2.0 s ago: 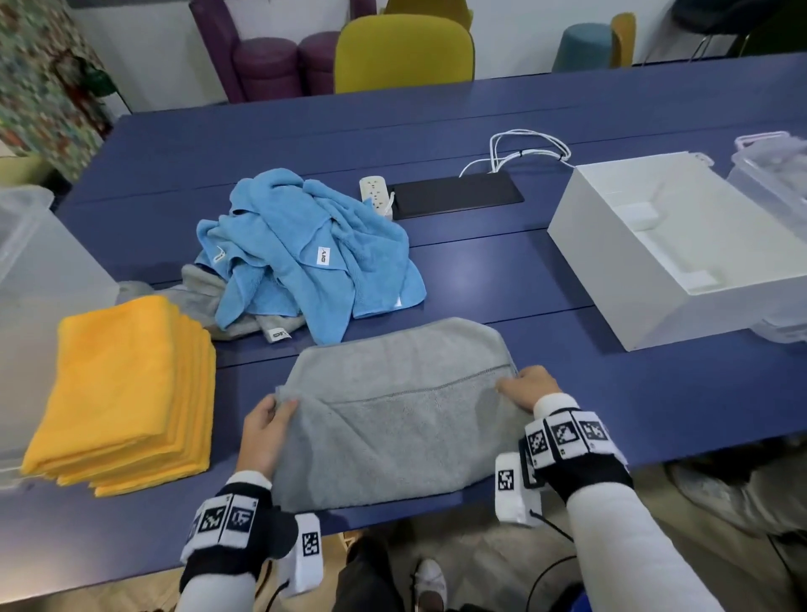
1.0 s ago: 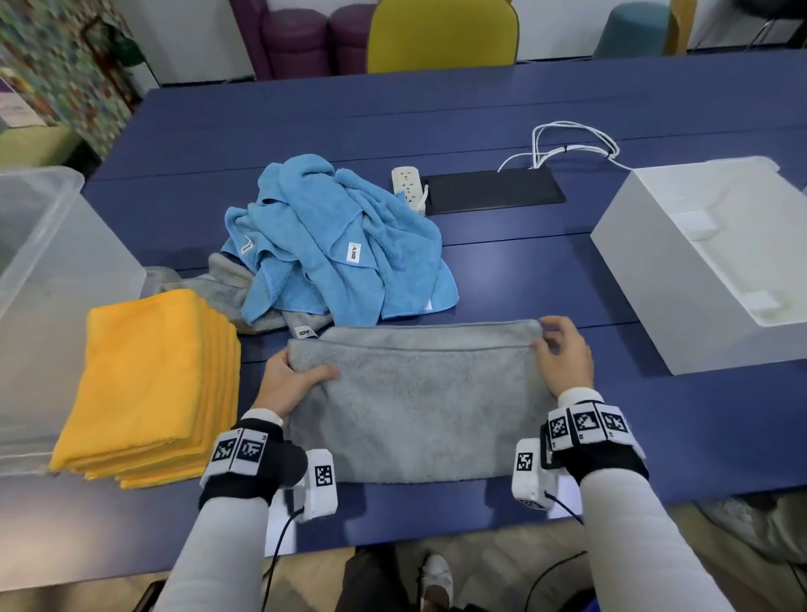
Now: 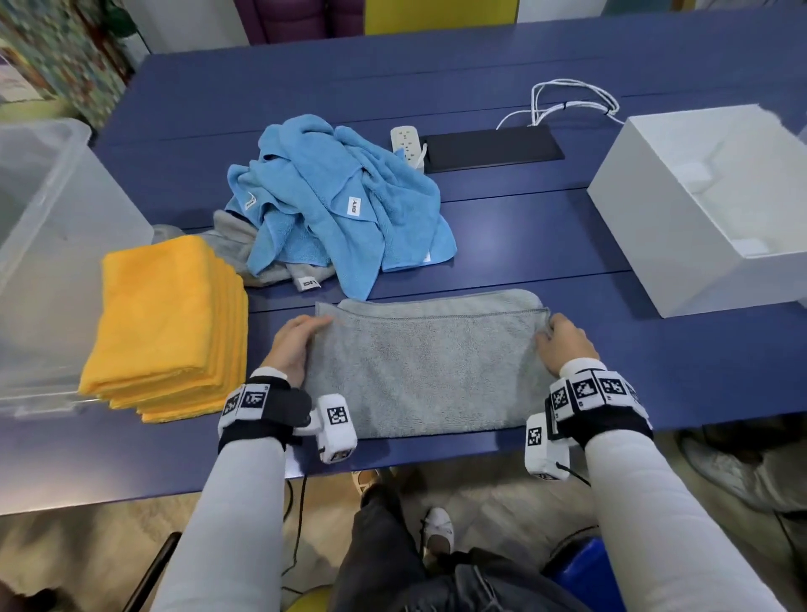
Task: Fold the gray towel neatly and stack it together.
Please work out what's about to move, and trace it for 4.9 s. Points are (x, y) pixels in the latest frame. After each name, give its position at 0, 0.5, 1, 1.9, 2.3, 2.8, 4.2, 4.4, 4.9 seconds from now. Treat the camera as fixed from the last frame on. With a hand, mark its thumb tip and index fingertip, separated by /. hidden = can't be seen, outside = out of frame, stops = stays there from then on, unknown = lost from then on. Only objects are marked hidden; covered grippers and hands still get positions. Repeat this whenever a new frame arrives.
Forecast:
left hand: (332, 316)/(323, 322) (336, 343)/(318, 328) (327, 333)/(322, 324) (328, 349)/(322, 334) (330, 358)/(320, 333) (332, 358)/(315, 324) (386, 379)/(363, 344) (367, 380)/(343, 346) (362, 382)/(339, 346)
right hand: (542, 335)/(549, 333) (548, 327)/(558, 324) (550, 303)/(561, 315) (538, 304)/(540, 319) (541, 318)/(547, 331) (536, 318)/(545, 329) (507, 374)/(509, 337) (513, 366)/(514, 335) (522, 362)/(536, 360)

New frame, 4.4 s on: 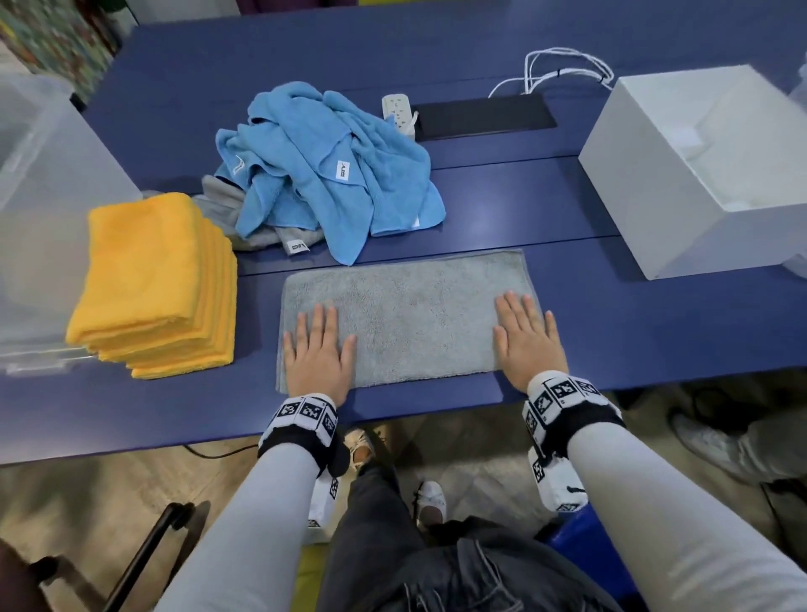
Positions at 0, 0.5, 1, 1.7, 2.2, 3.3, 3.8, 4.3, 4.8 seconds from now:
gray towel: (409, 318) (403, 321) (395, 317) (362, 314) (362, 313) (337, 307) (337, 311) (294, 305) (263, 284)
left hand: (353, 336)/(331, 306) (349, 339)/(326, 306) (355, 303)/(353, 284) (380, 300)/(375, 286) (377, 310)/(368, 272) (330, 302)/(342, 294) (313, 310)/(294, 292) (266, 308)/(255, 282) (287, 299)/(264, 276)
right hand: (497, 323)/(500, 296) (507, 321)/(521, 319) (493, 286)/(497, 274) (403, 315)/(405, 284) (395, 318)/(405, 288) (352, 296)/(353, 278) (338, 323)/(344, 289) (327, 312)/(321, 294) (296, 301)/(287, 285)

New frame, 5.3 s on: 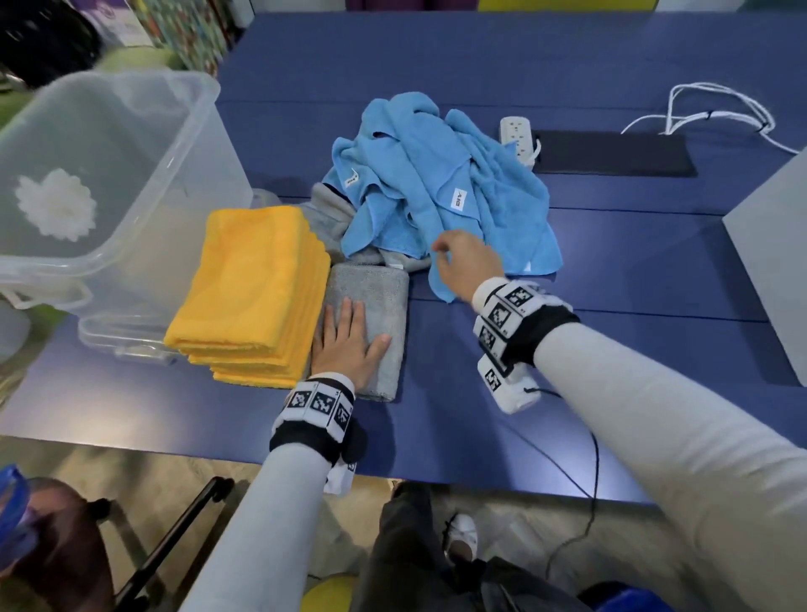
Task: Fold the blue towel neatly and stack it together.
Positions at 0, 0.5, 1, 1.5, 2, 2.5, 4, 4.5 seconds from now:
blue towel: (441, 185) (429, 171) (452, 141) (528, 83) (533, 259) (564, 222) (534, 338) (537, 337)
left hand: (384, 332)/(357, 300) (445, 194)/(449, 193) (451, 74)/(452, 60) (473, 46)/(451, 65) (466, 188)/(429, 211) (444, 181)/(454, 190) (443, 383)/(453, 382) (432, 358)/(411, 345)
right hand: (442, 250)/(432, 248) (456, 170)/(448, 165) (470, 94)/(464, 74) outside (699, 211)/(680, 205) (775, 144)/(776, 152) (675, 384)/(658, 371) (704, 400)/(699, 387)

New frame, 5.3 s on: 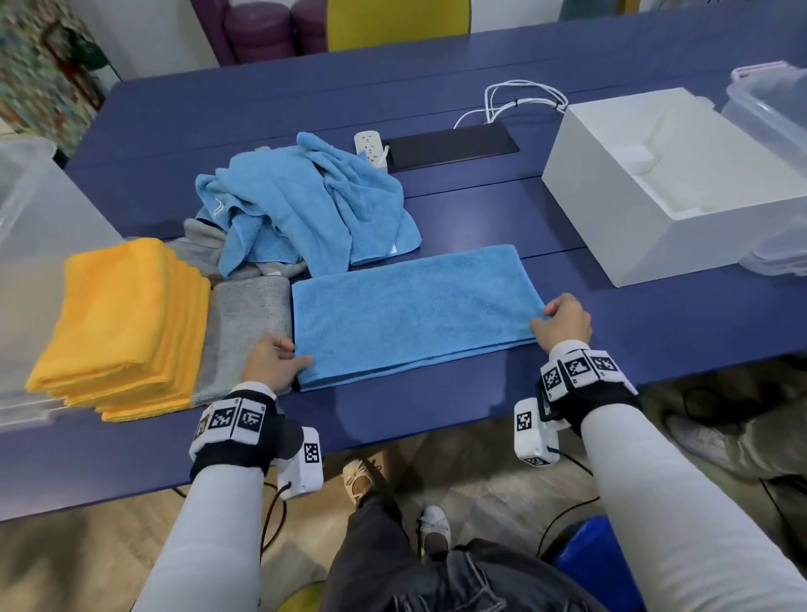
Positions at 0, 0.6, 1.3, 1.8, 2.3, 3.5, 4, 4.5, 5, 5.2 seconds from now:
blue towel: (414, 313) (411, 315) (415, 308) (406, 316) (413, 314) (395, 316) (378, 315) (378, 320) (379, 312) (358, 317)
left hand: (310, 358)/(292, 350) (311, 353)/(291, 336) (382, 312)/(365, 283) (369, 309)/(344, 271) (416, 326)/(386, 284) (378, 300)/(378, 298) (385, 310)/(370, 278) (388, 321)/(377, 278) (408, 331)/(398, 301) (324, 285)/(350, 286)
right hand: (547, 324)/(546, 312) (534, 329)/(540, 308) (462, 303)/(453, 274) (468, 279)/(481, 252) (444, 312)/(445, 282) (478, 295)/(475, 278) (426, 316)/(424, 309) (418, 329)/(425, 300) (403, 302)/(407, 280) (331, 316)/(347, 286)

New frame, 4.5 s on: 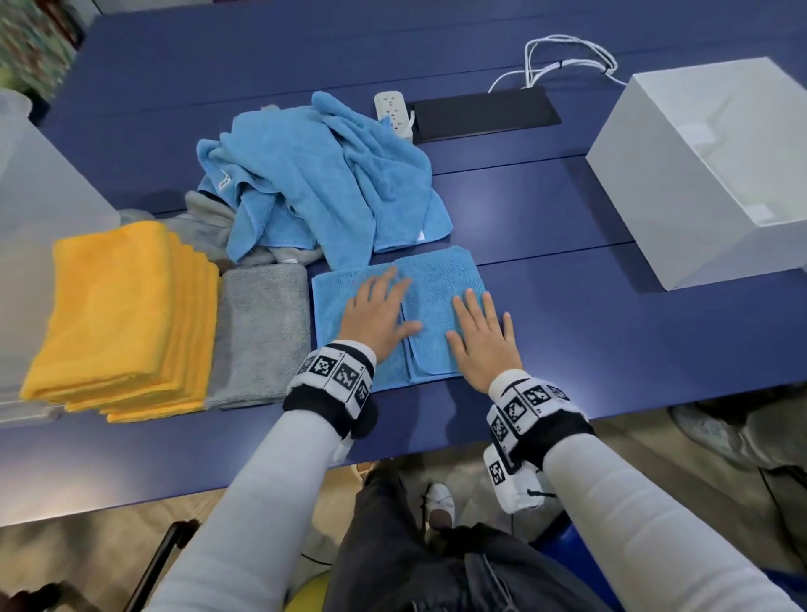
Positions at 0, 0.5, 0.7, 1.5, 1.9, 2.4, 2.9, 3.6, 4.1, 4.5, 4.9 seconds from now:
gray towel: (260, 333) (260, 333) (260, 333) (260, 333) (278, 320) (278, 273) (265, 263) (258, 265) stops
blue towel: (406, 318) (409, 311) (387, 319) (376, 325) (379, 323) (362, 321) (306, 398) (277, 385) (276, 393) (279, 398) (285, 406)
left hand: (418, 321)/(405, 271) (439, 332)/(427, 296) (349, 279)/(377, 281) (314, 272)/(312, 270) (297, 320)/(285, 279) (290, 264)/(278, 233) (281, 278)/(285, 259) (275, 364)/(270, 328) (298, 364)/(264, 340) unknown
right hand: (450, 331)/(457, 297) (439, 304)/(443, 279) (361, 322)/(376, 283) (371, 327)/(375, 292) (352, 345)/(347, 302) (334, 340)/(331, 297) (272, 417)/(278, 376) (295, 362)/(279, 348) (348, 155)/(339, 162) unknown

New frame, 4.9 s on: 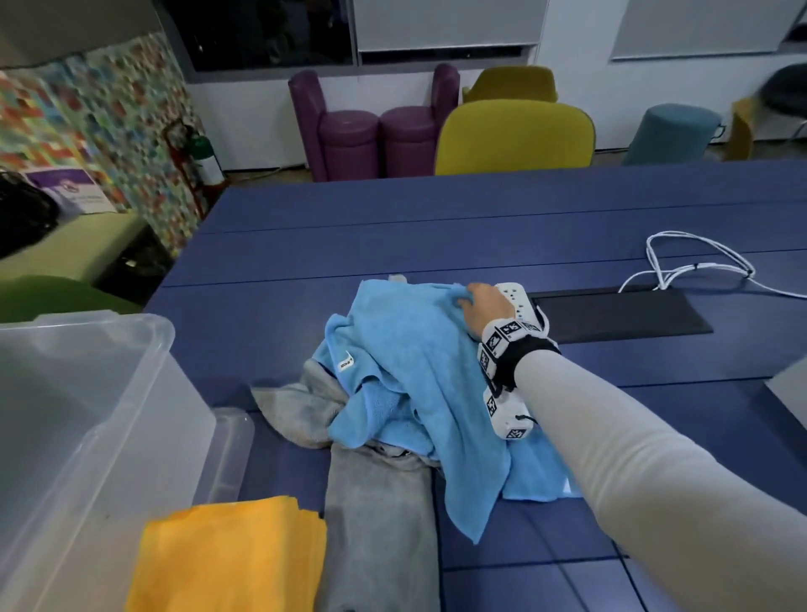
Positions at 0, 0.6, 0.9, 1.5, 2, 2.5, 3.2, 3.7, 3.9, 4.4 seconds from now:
blue towel: hidden hidden (713, 598) outside outside outside (656, 465) (645, 582) outside (605, 585)

